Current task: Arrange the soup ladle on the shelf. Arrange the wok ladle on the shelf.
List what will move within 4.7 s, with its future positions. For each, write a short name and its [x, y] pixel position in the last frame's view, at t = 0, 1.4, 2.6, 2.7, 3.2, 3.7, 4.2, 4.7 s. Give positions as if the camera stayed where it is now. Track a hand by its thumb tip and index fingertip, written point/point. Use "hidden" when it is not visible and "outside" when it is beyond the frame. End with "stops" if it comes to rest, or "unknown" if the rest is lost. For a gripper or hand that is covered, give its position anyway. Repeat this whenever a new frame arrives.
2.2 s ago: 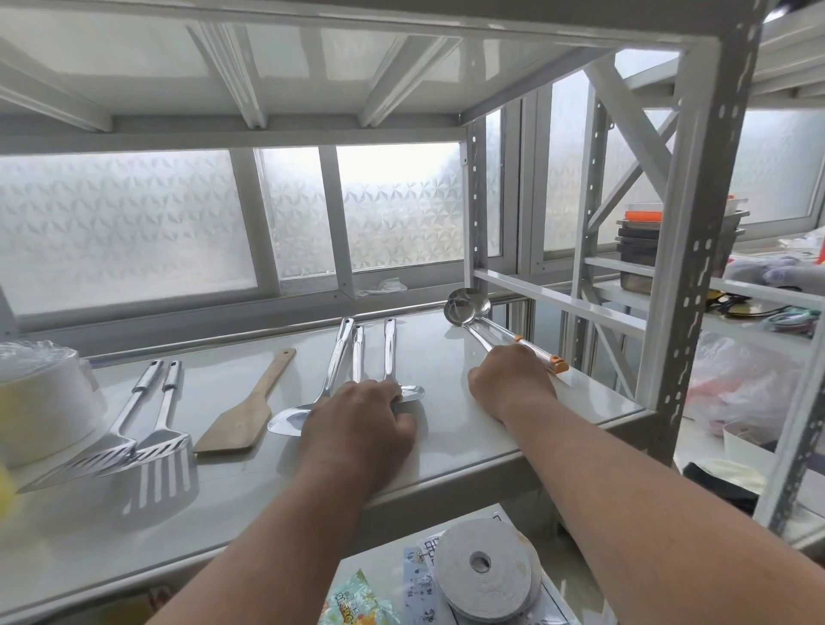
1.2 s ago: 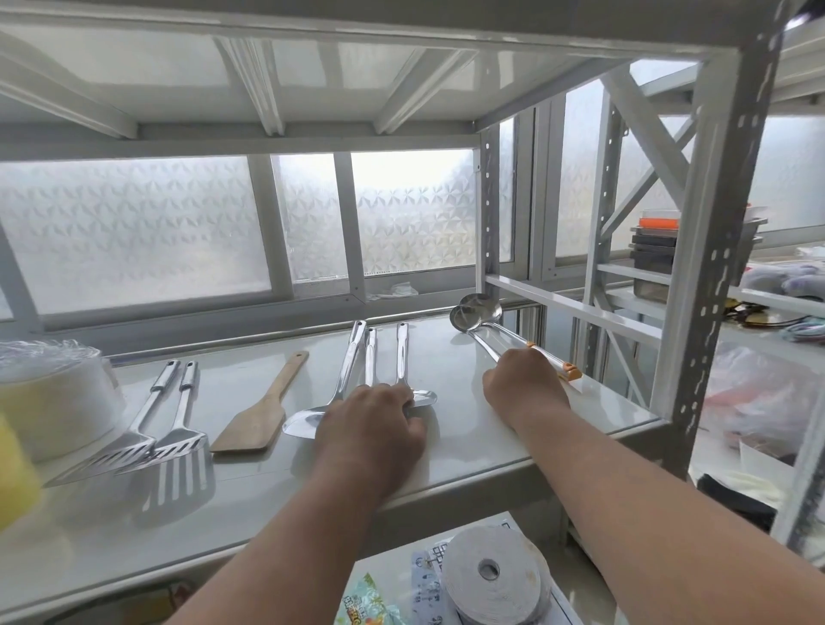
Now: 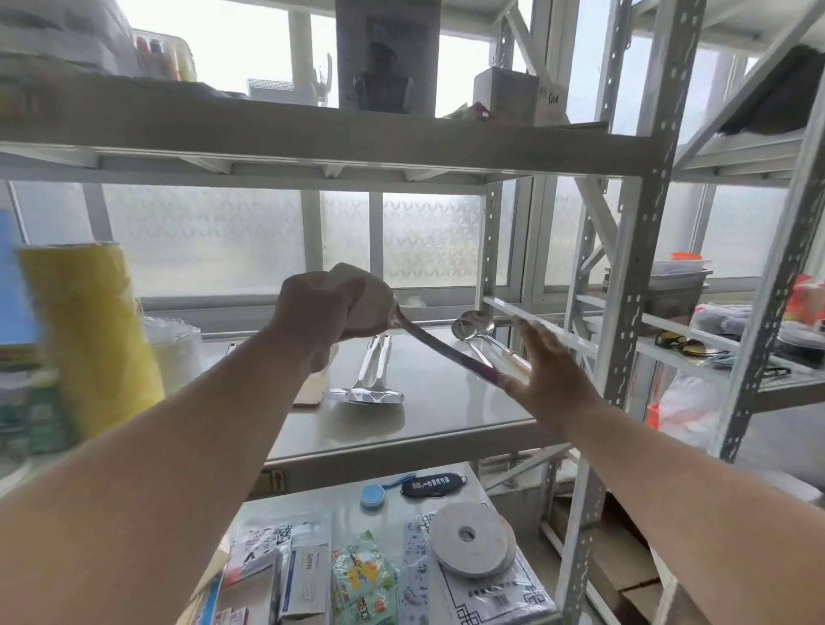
steel wok ladle: [419, 332] [423, 357] [443, 351] stops
steel wok ladle: [363, 369] [363, 369] [363, 369] [363, 369] [363, 369] [364, 365] [357, 319] [344, 320]
steel wok ladle: [382, 370] [382, 370] [382, 370] [382, 370] [382, 370] [382, 370] [377, 347] [356, 345]
left hand: [367, 288]/[363, 288] [395, 410]/[390, 393] [392, 407]/[390, 394] [391, 407]/[389, 396] [391, 407]/[389, 392] [371, 406]/[369, 406] [350, 338]/[350, 356] [283, 318]/[284, 325]
right hand: [499, 380]/[517, 318] [437, 379]/[443, 381] [454, 369]/[458, 366] [455, 369]/[459, 366] [456, 369]/[460, 366] [450, 385]/[468, 345] [452, 411]/[464, 360] [461, 367]/[463, 313]

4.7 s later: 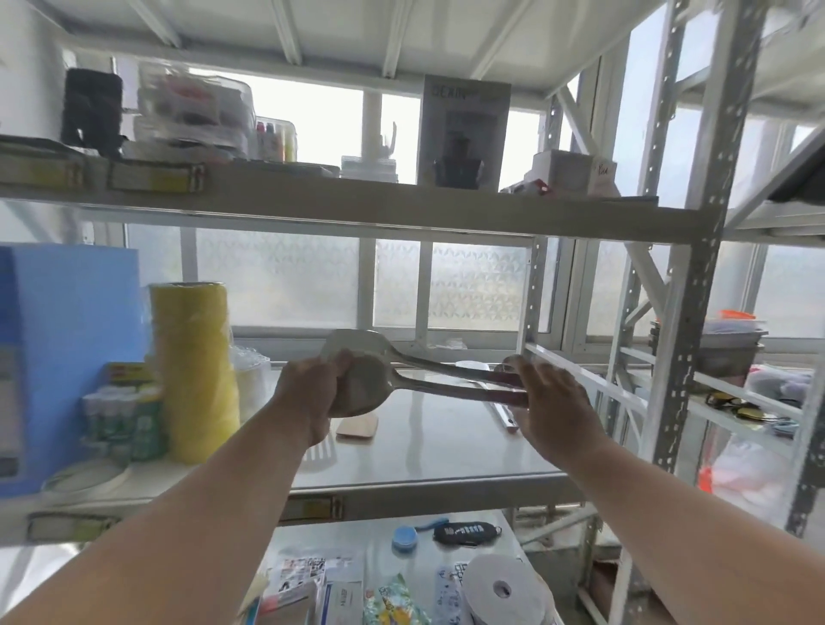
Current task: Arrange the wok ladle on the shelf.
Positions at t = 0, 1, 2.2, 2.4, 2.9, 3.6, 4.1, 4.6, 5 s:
steel wok ladle: [412, 362] [417, 421] [419, 399] [413, 396] stops
steel wok ladle: [412, 384] [463, 419] [445, 399] stops
left hand: [356, 356]/[355, 363] [457, 452]/[458, 445] [436, 439]/[428, 437] [434, 437]/[422, 417] [429, 435]/[421, 414] [432, 437]/[423, 424] [433, 435]/[424, 422] [432, 437]/[421, 433] [425, 424]/[409, 414]
right hand: [513, 414]/[515, 362] [458, 455]/[461, 458] [452, 435]/[457, 438] [454, 428]/[458, 430] [453, 428]/[454, 421] [454, 420]/[454, 426] [455, 420]/[455, 427] [456, 423]/[456, 428] [450, 421]/[450, 405]

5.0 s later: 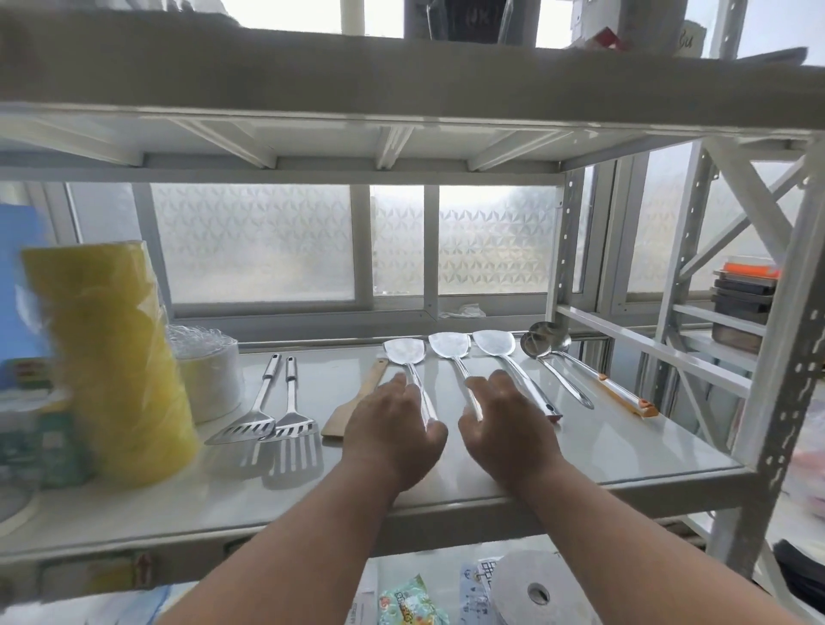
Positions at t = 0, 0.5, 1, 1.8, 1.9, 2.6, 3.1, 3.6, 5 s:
wooden spatula: [360, 401] [333, 405] [335, 404] [333, 403] [334, 403] [330, 412] [320, 435] [332, 410] [322, 424]
left hand: [436, 420]/[415, 406] [365, 435]/[346, 430] [367, 432]/[346, 430] [366, 432]/[348, 431] [366, 432]/[348, 431] [386, 442]/[358, 454] [300, 431]/[300, 443] [264, 332]/[254, 344] [289, 467]/[286, 426]
right hand: [470, 414]/[469, 393] [405, 431]/[406, 425] [415, 417]/[413, 420] [415, 428]/[413, 420] [416, 427]/[414, 418] [421, 447]/[413, 405] [436, 491]/[427, 432] [429, 485]/[427, 448] [356, 452]/[351, 441]

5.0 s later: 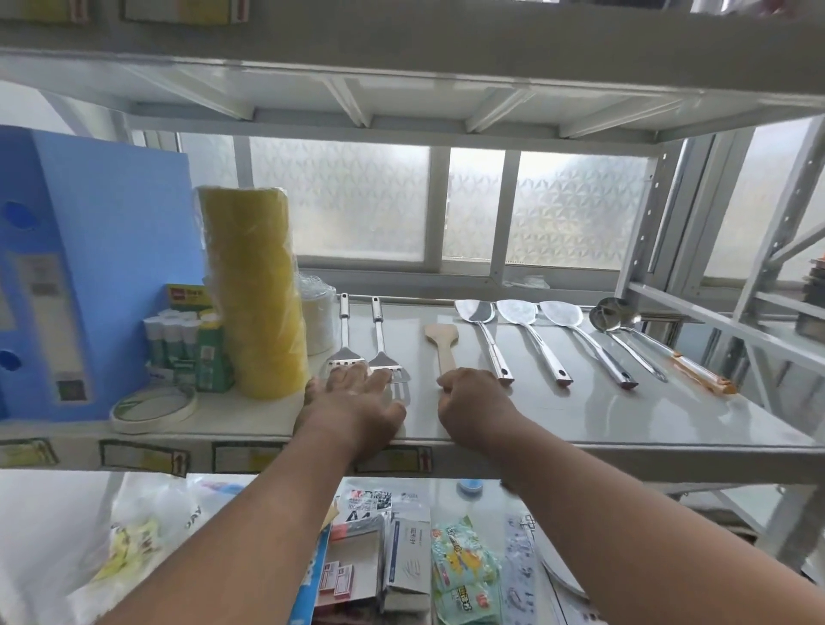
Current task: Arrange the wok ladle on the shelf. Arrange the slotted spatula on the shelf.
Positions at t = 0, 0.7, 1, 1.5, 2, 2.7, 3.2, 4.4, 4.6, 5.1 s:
wooden spatula: [446, 357] [448, 340] stops
steel slotted spatula: [344, 343] [344, 343] [344, 343] [352, 353] [425, 311] [479, 400] [479, 302] [368, 340] [361, 340] [357, 346]
steel slotted spatula: [380, 347] [380, 347] [380, 347] [389, 360] [476, 330] [509, 428] [497, 321] [406, 370] [402, 364] [403, 363]
left hand: [394, 396]/[386, 364] [394, 396]/[389, 363] [395, 396]/[390, 364] [362, 406]/[392, 402] [417, 335]/[451, 345] [464, 388]/[477, 405] [389, 342]/[395, 303] [398, 374]/[394, 385] [379, 375]/[385, 381] [341, 374]/[331, 366]
right hand: [449, 391]/[441, 382] [450, 373]/[444, 375] [446, 374]/[439, 365] [468, 425]/[457, 400] [522, 413]/[534, 316] [528, 415]/[513, 382] [531, 333]/[542, 334] [393, 398]/[395, 404] [387, 409]/[398, 399] [388, 448]/[389, 410]

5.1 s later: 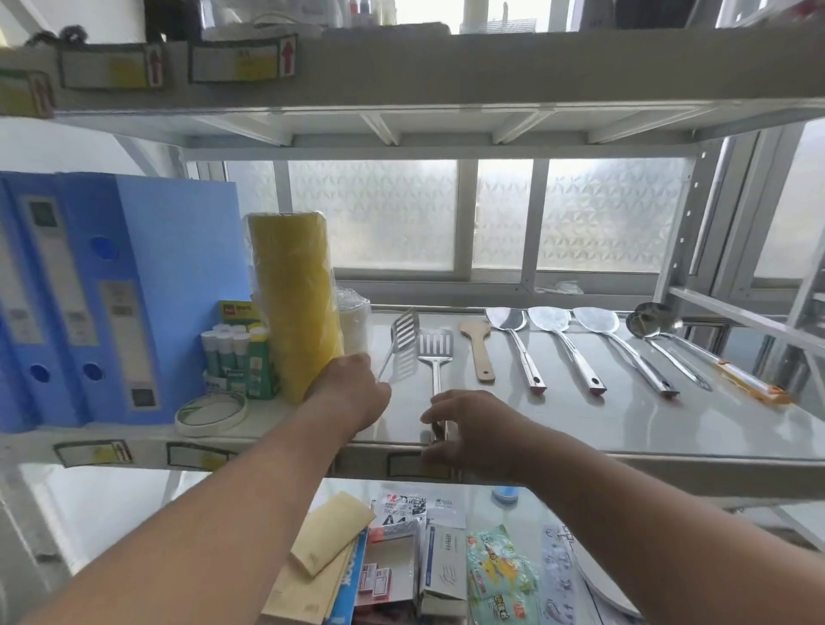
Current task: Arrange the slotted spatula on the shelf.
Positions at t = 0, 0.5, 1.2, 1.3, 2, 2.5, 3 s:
steel slotted spatula: [436, 374] [436, 365] [439, 349] stops
left hand: [376, 384]/[367, 376] [376, 410]/[369, 388] [394, 393]/[393, 391] [389, 391]/[397, 384] [401, 383]/[402, 372] stops
right hand: [423, 455]/[423, 418] [424, 420]/[422, 398] [444, 393]/[436, 375] [445, 392]/[437, 381] [448, 388]/[437, 370] [444, 391]/[432, 381] [442, 390]/[436, 383]

